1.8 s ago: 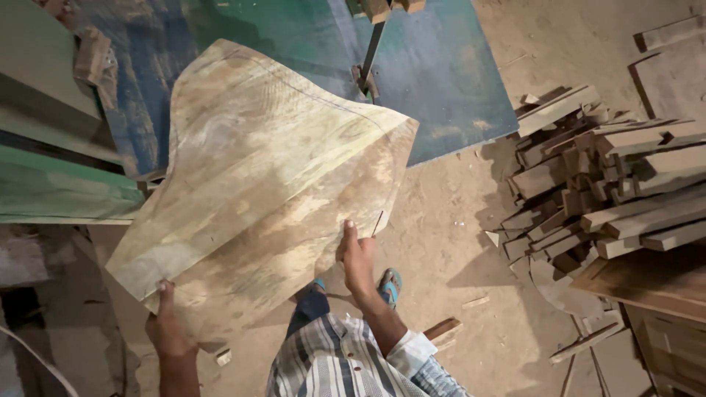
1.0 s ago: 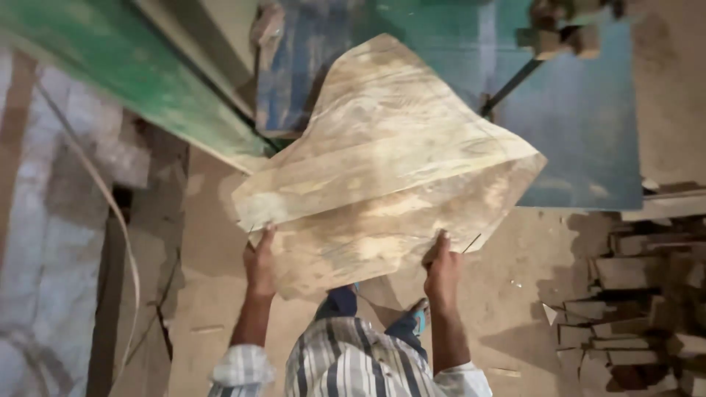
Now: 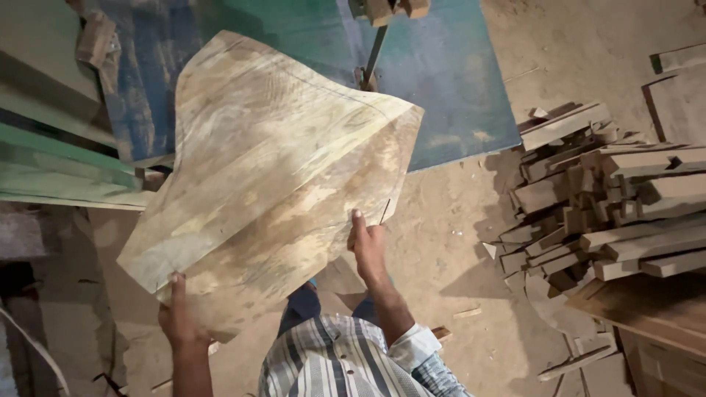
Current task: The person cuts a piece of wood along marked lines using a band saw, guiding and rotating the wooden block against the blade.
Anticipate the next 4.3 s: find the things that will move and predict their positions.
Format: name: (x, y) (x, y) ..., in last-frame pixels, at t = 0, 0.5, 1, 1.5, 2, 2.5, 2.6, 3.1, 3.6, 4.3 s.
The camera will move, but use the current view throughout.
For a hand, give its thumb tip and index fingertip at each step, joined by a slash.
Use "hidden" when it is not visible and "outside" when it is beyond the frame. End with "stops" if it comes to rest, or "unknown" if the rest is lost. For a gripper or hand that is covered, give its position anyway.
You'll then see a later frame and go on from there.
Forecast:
large curved wooden panel: (270, 182) (268, 180) (262, 175) (281, 173) (364, 206) (412, 165) (416, 155) (420, 127) (426, 124) (421, 118)
left hand: (176, 276)/(180, 273) (175, 274)/(173, 269) (171, 277)/(175, 276) (209, 285)/(194, 283) (285, 304)/(269, 294) (306, 229)/(294, 219) (310, 221)/(292, 207) (339, 234)/(301, 192) (345, 247)/(309, 195) (342, 242)/(304, 198)
right hand: (359, 212)/(353, 234) (354, 212)/(347, 236) (350, 210)/(345, 229) (362, 216)/(357, 237) (441, 262)/(432, 275) (479, 203)/(481, 197) (479, 195)/(481, 190) (482, 167)/(483, 176) (484, 169)/(487, 173) (505, 151)/(508, 155)

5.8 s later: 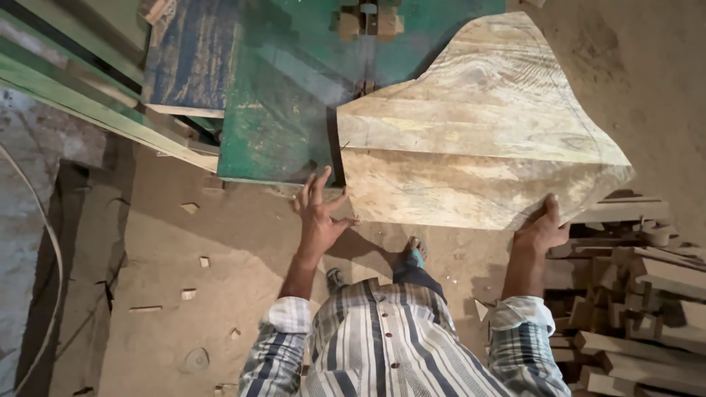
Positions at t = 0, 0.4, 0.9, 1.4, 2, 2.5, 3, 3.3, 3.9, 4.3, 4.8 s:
large curved wooden panel: (480, 132) (480, 130) (478, 122) (477, 118) (484, 118) (487, 115) (482, 112) (479, 103) (476, 124) (478, 117) (481, 116)
left hand: (360, 223)/(348, 193) (359, 218)/(348, 194) (349, 206)/(346, 204) (346, 201)/(345, 197) (351, 192)/(347, 189) (356, 185)/(349, 186) (355, 181)/(347, 185) (481, 225)/(464, 211) (501, 172)/(475, 167) (506, 171)/(480, 169) (510, 172)/(484, 173)
right hand: (553, 196)/(560, 197) (555, 196)/(560, 197) (555, 189)/(556, 191) (547, 183)/(551, 189) (552, 184)/(554, 187) (554, 177)/(565, 189) (542, 161)/(539, 171) (549, 165)/(542, 158) (630, 119)/(583, 134) (571, 120)/(565, 122) (572, 123)/(568, 128)

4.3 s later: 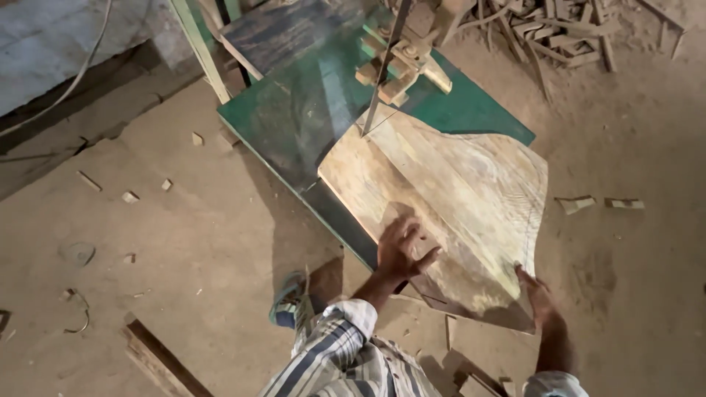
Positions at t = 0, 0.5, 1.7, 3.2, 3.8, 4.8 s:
large curved wooden panel: (447, 210) (449, 209) (464, 211) (450, 268) (451, 275) (447, 295)
left hand: (439, 248)/(421, 237) (440, 249)/(422, 240) (447, 241)/(428, 230) (377, 328)/(377, 330) (384, 348)/(387, 362) (358, 336)/(348, 333)
right hand: (519, 264)/(517, 270) (519, 267)/(517, 275) (523, 285)/(515, 278) (433, 381)/(446, 373) (427, 386)/(435, 384) (503, 287)/(515, 274)

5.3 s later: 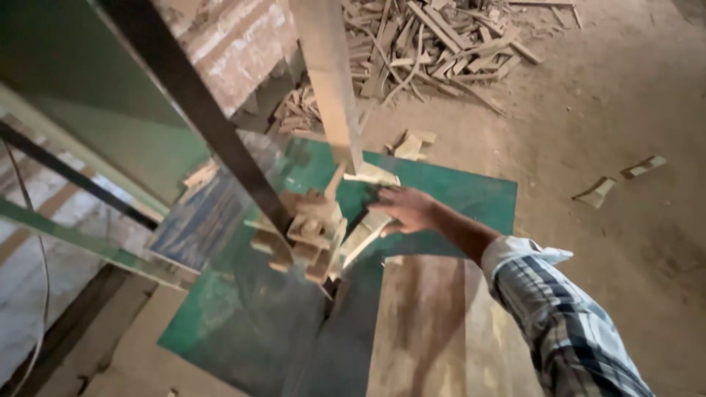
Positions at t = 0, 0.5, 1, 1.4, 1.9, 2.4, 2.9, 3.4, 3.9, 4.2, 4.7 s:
large curved wooden panel: (462, 345) (451, 337) (448, 358) (446, 364) (440, 360) (457, 381) (456, 378) (436, 381) (426, 381) (428, 368) (430, 357)
right hand: (387, 234)/(369, 205) (461, 150)/(485, 133) outside outside outside outside outside outside outside/(555, 396) (538, 394)/(552, 375) (537, 357)/(543, 346)

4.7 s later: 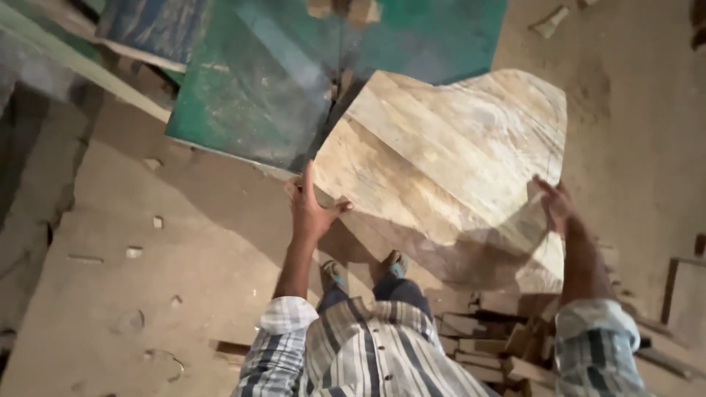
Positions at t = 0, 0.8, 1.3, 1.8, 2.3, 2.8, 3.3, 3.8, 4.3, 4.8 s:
large curved wooden panel: (452, 174) (451, 190) (456, 178) (454, 175) (452, 175) (449, 171) (452, 175) (450, 173) stops
left hand: (353, 207)/(308, 164) (346, 219)/(318, 161) (348, 207)/(320, 151) (337, 192)/(317, 136) (338, 192)/(318, 137) (335, 189)/(314, 136) (334, 191)/(317, 135) (335, 187)/(316, 132) (334, 183)/(316, 130) (335, 180)/(317, 129)
right hand: (536, 177)/(538, 171) (537, 199)/(544, 182) (540, 234)/(538, 224) (534, 235)/(535, 224) (533, 231)/(533, 223) (531, 232)/(532, 223) stops

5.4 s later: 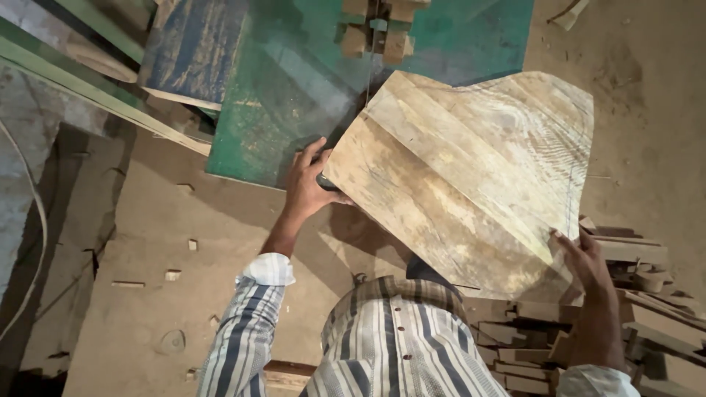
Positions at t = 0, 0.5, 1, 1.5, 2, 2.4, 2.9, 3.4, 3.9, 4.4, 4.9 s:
large curved wooden panel: (469, 181) (470, 178) (471, 175) (469, 170) (471, 163) (477, 159) (476, 169) (478, 167) (478, 172) (478, 167) (477, 176)
left hand: (352, 200)/(331, 152) (352, 200)/(330, 152) (352, 195)/(333, 150) (352, 197)/(330, 152) (353, 197)/(329, 152) (345, 195)/(336, 155) (344, 193)/(334, 158) (341, 187)/(335, 154) (340, 182)/(335, 152) (340, 180)/(334, 151) (335, 174)/(330, 146)
right hand: (558, 235)/(558, 224) (560, 234)/(560, 223) (559, 228)/(561, 220) (563, 223)/(564, 214) (565, 213)/(565, 204) (574, 204)/(575, 195) (573, 211)/(572, 199) (575, 210)/(575, 198) (572, 212)/(571, 202) (578, 220)/(578, 212) (570, 229)/(570, 222)

